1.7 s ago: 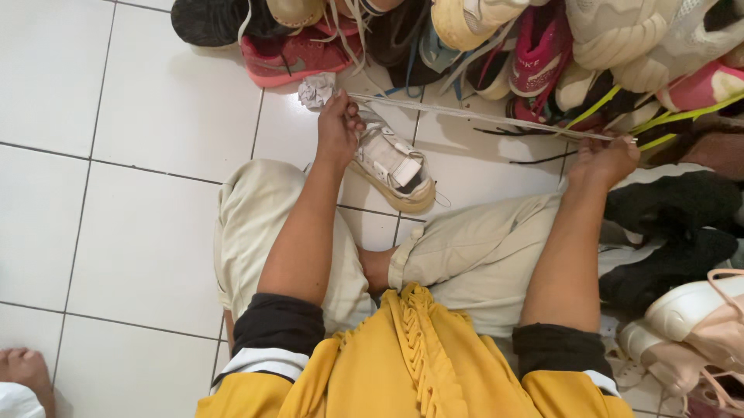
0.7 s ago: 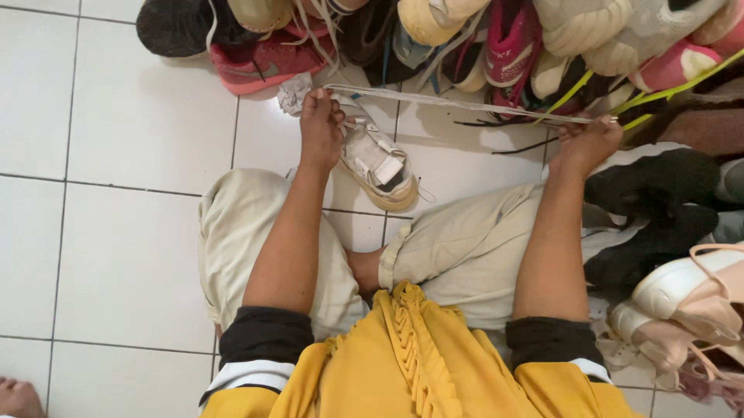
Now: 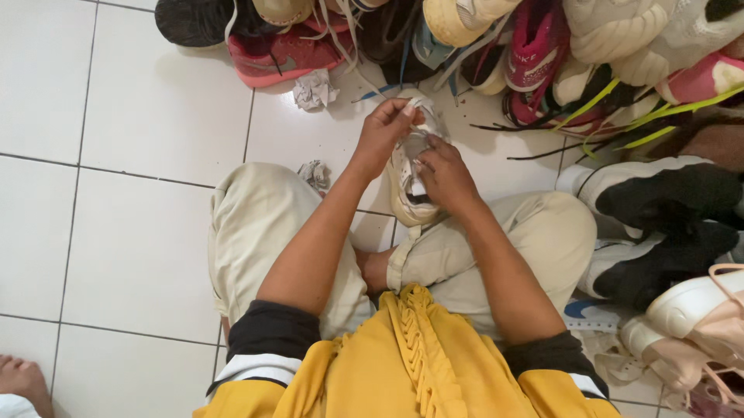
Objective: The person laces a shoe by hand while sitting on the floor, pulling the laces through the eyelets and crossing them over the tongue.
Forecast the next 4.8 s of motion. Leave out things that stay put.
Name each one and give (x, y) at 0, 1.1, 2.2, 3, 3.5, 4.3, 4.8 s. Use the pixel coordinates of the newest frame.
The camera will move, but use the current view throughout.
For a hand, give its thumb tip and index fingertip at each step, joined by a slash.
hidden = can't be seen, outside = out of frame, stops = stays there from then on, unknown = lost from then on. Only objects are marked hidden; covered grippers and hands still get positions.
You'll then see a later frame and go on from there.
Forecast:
white and grey sneaker: (416, 160) (413, 147) (408, 136) (410, 134) (410, 147) (410, 133) (411, 141)
light grey shoelace: (420, 116) (411, 124) (440, 114) (443, 120) (424, 132) (450, 136) (435, 143)
left hand: (411, 107)/(415, 106) (366, 95)/(361, 92) (433, 150)/(421, 149) (430, 109)/(436, 148) (364, 86)/(379, 88) (431, 145)/(433, 135) (429, 154)/(428, 152)
right hand: (416, 164)/(418, 157) (493, 105)/(488, 96) (473, 92)/(483, 80) (448, 132)/(457, 120) (493, 166)/(485, 159) (522, 86)/(512, 77) (450, 134)/(443, 136)

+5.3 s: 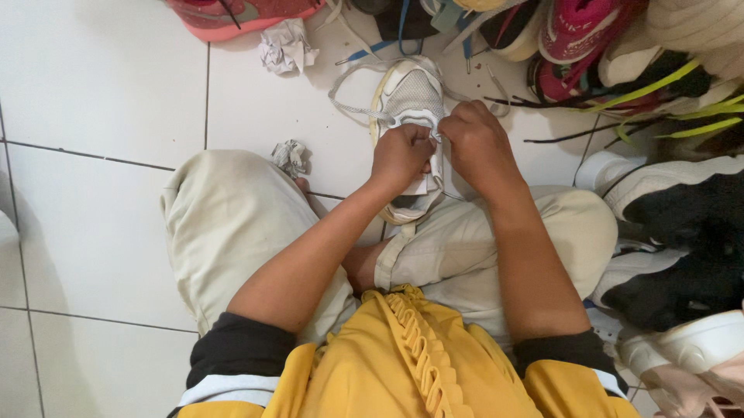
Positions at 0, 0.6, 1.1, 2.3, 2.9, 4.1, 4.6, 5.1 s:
white and grey sneaker: (409, 134) (409, 131) (407, 132) (401, 154) (416, 186) (400, 124) (400, 131) (397, 133)
light grey shoelace: (436, 135) (436, 134) (441, 135) (421, 179) (442, 178) (423, 188) (416, 194) (370, 281)
left hand: (432, 144)/(434, 140) (428, 147)/(428, 142) (427, 145)/(420, 144) (398, 248)/(390, 245) (427, 227)/(419, 231) (416, 132)/(409, 131) (413, 133)/(411, 137) (410, 129)/(410, 133)
right hand: (447, 125)/(444, 133) (441, 131)/(439, 131) (437, 154)/(444, 139) (441, 163)/(448, 143) (424, 193)/(439, 193) (388, 227)/(395, 217) (354, 280)/(360, 273) (350, 350)/(346, 348)

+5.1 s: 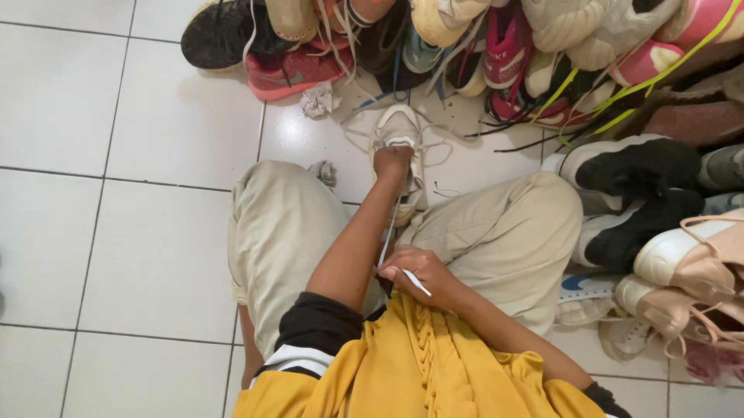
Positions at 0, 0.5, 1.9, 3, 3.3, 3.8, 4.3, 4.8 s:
light grey shoelace: (395, 211) (403, 210) (397, 178) (399, 184) (405, 200) (411, 223) (413, 153) (414, 152)
left hand: (408, 152)/(408, 156) (409, 150)/(407, 153) (410, 141)/(406, 140) (411, 142)/(407, 140) (408, 140)/(408, 138) (408, 144)/(407, 140) (408, 144)/(406, 147) (405, 144)/(405, 147)
right hand: (385, 268)/(381, 277) (398, 271)/(399, 287) (402, 210)/(401, 210) (397, 230)/(404, 231) (410, 219)/(408, 219) (418, 182)/(415, 167) (411, 138)/(411, 139) (408, 140)/(408, 144)

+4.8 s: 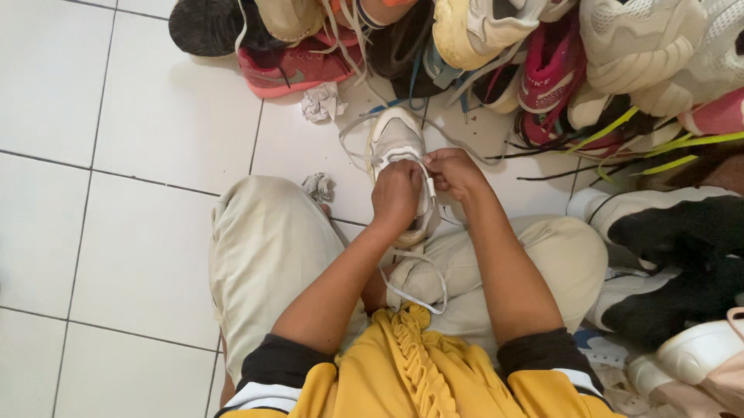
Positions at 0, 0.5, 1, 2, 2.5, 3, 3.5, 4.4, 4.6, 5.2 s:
white and grey sneaker: (403, 168) (404, 173) (405, 174) (405, 174) (404, 176) (411, 178) (409, 184) (406, 188) (398, 196) (403, 192)
light grey shoelace: (427, 176) (417, 178) (418, 180) (426, 180) (427, 181) (437, 192) (406, 226) (367, 181) (392, 236) (408, 204)
left hand: (416, 171)/(416, 172) (415, 169)/(420, 174) (418, 171)/(415, 179) (424, 178)/(420, 176) (422, 181)/(421, 179) (429, 200)/(430, 201) (381, 165)/(374, 177) (292, 119)/(313, 110) (373, 171)/(382, 171) (382, 208)/(382, 211)
right hand: (422, 160)/(422, 163) (423, 160)/(425, 163) (423, 162)/(426, 164) (427, 163)/(426, 163) (434, 166)/(426, 163) (440, 166)/(434, 166) (435, 174)/(438, 174) (431, 176)/(434, 176) (415, 181)/(421, 170) (429, 181)/(430, 182)

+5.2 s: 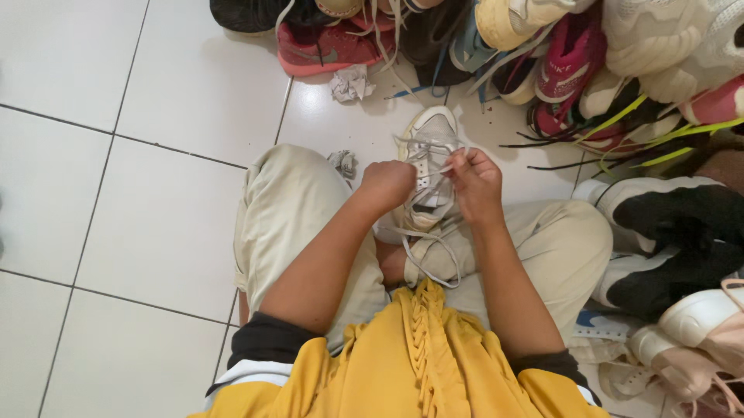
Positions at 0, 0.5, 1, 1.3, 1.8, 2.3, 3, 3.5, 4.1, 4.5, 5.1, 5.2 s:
light grey shoelace: (432, 180) (432, 187) (410, 170) (413, 171) (415, 203) (416, 202) (417, 199) (416, 197) (423, 230) (421, 229) (435, 178) (436, 179)
left hand: (405, 186)/(404, 189) (386, 161)/(392, 142) (413, 126)/(423, 130) (397, 118)/(404, 102) (412, 149)/(414, 153) (409, 150)/(412, 153) (413, 152)/(412, 154) (415, 154)/(415, 156) (427, 165)/(408, 146) (432, 173)/(413, 158) (423, 169)/(416, 169) (423, 167)/(416, 169)
right hand: (457, 156)/(457, 157) (482, 150)/(485, 152) (408, 183)/(411, 184) (415, 177)/(420, 169) (426, 162)/(433, 156) (424, 166)/(430, 159) (423, 165)/(428, 154) (428, 164)/(429, 155) (428, 162)/(430, 158) (430, 167)/(432, 165) (442, 177)/(441, 176) (446, 180)/(445, 180)

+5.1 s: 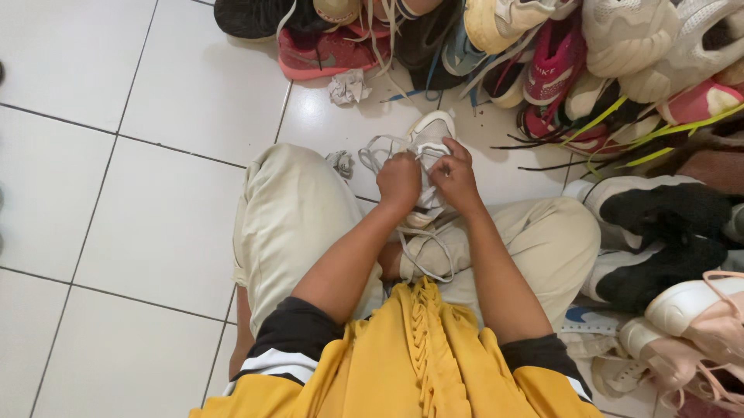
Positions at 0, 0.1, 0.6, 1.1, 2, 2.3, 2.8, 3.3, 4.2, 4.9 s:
light grey shoelace: (427, 174) (427, 176) (442, 185) (456, 190) (418, 149) (422, 149) (444, 198) (457, 172) (451, 201) (425, 215)
left hand: (415, 166)/(408, 166) (415, 164)/(408, 166) (415, 160)/(413, 161) (417, 158)/(415, 155) (415, 154)/(414, 147) (414, 153)/(414, 145) (411, 153)/(409, 147) (410, 152)/(408, 146) (414, 153)/(412, 145) (417, 161)/(410, 148)
right hand: (433, 173)/(432, 172) (437, 176)/(436, 176) (462, 200)/(466, 208) (534, 184)/(529, 196) (428, 157)/(431, 153) (436, 174)/(437, 175) (469, 201)/(469, 209) (541, 205)/(535, 214) (513, 235)/(518, 244) (428, 162)/(438, 162)

